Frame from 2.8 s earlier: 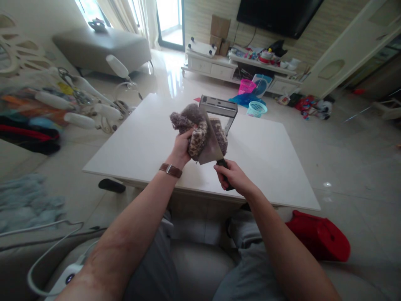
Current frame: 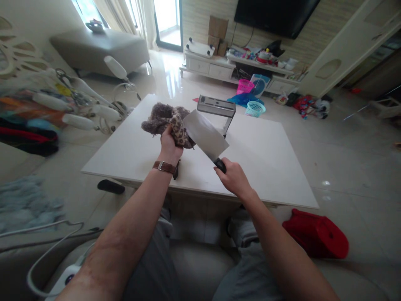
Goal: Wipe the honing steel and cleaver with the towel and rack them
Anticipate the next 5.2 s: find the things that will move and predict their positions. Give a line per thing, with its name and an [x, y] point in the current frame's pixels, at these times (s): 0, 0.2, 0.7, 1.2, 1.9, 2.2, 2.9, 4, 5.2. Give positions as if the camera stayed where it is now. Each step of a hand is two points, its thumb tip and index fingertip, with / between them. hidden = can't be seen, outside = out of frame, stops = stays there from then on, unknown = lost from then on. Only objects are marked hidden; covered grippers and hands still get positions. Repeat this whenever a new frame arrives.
steel cleaver with black handle: [208, 140] [217, 133] [204, 127] [208, 142] [234, 126] [226, 130] [225, 132] [209, 140] [205, 142]
fluffy brown patterned towel: hidden [189, 129] [208, 143] [169, 124] [210, 138] [211, 140] [184, 122] hidden hidden
right hand: [216, 167]/[218, 168] [218, 161]/[220, 162] [215, 166]/[216, 163] [216, 169]/[222, 174] [242, 152]/[242, 160] [232, 153]/[232, 161] [229, 158]/[227, 166] [216, 166]/[218, 167] [213, 167]/[217, 170]

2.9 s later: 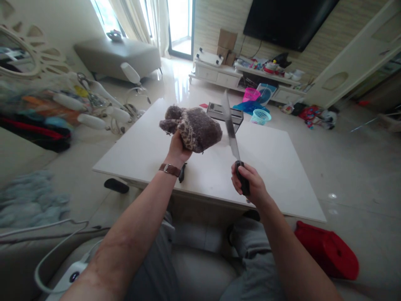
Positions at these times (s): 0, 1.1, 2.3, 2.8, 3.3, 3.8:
steel cleaver with black handle: [233, 140] [216, 146] [212, 148] [240, 135] [220, 142] [230, 144]
fluffy brown patterned towel: [193, 128] hidden hidden [215, 142] [214, 144] [174, 126]
right hand: [236, 165]/[234, 173] [221, 172]/[223, 173] [219, 173]/[222, 177] [247, 159]/[240, 163] [229, 163]/[222, 172] [240, 168]/[235, 173]

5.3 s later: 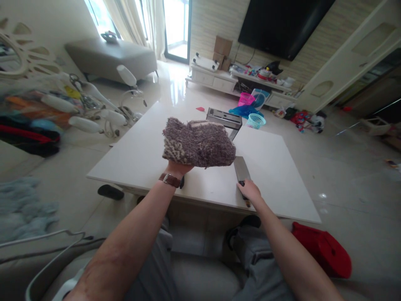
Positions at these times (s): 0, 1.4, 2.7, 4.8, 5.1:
fluffy brown patterned towel: [199, 143] [210, 177] [195, 177] stops
honing steel with black handle: [182, 176] [185, 165] [218, 132] [244, 93] [229, 107]
left hand: [186, 139]/[189, 131] [185, 176]/[182, 175] [227, 156]/[222, 158] [215, 164]/[218, 161] [214, 163]/[216, 160]
right hand: [238, 183]/[243, 184] [227, 182]/[229, 174] [221, 164]/[222, 162] [254, 66]/[258, 67] [230, 92]/[234, 92]

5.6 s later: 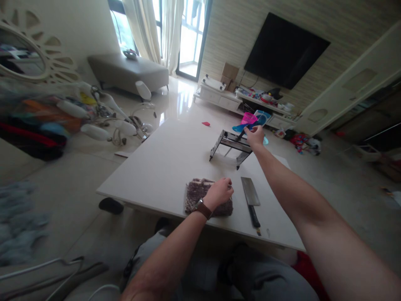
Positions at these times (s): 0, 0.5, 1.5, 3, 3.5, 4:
steel cleaver with black handle: [251, 198] [251, 198] [245, 161] [264, 129] [267, 128] hidden
left hand: [230, 189]/[232, 187] [237, 197]/[239, 195] [246, 159]/[239, 156] [287, 108]/[289, 94] [288, 112]/[290, 102] unknown
right hand: [247, 130]/[252, 130] [250, 216]/[251, 213] [262, 194]/[263, 190] [257, 193]/[256, 193] [256, 192]/[256, 192] [255, 191]/[255, 191]

